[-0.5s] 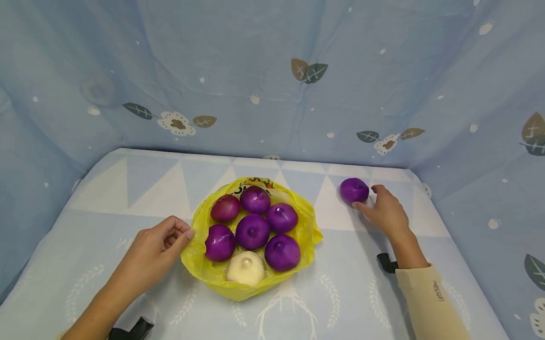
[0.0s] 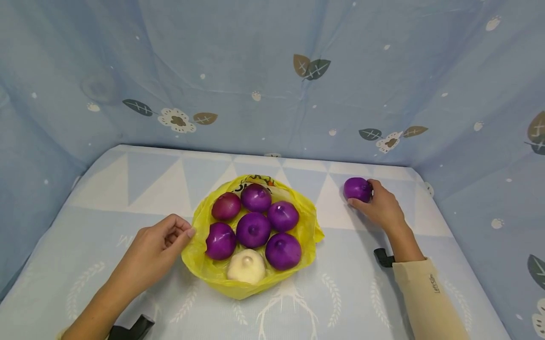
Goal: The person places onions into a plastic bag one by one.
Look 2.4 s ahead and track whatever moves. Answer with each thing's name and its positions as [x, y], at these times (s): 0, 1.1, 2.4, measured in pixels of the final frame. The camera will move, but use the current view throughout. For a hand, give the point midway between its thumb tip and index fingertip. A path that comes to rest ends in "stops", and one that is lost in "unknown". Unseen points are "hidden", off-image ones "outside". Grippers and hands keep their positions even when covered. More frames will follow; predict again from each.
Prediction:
purple onion: [358, 190] [339, 190] [277, 222]
right hand: [357, 192] [339, 193] [273, 225]

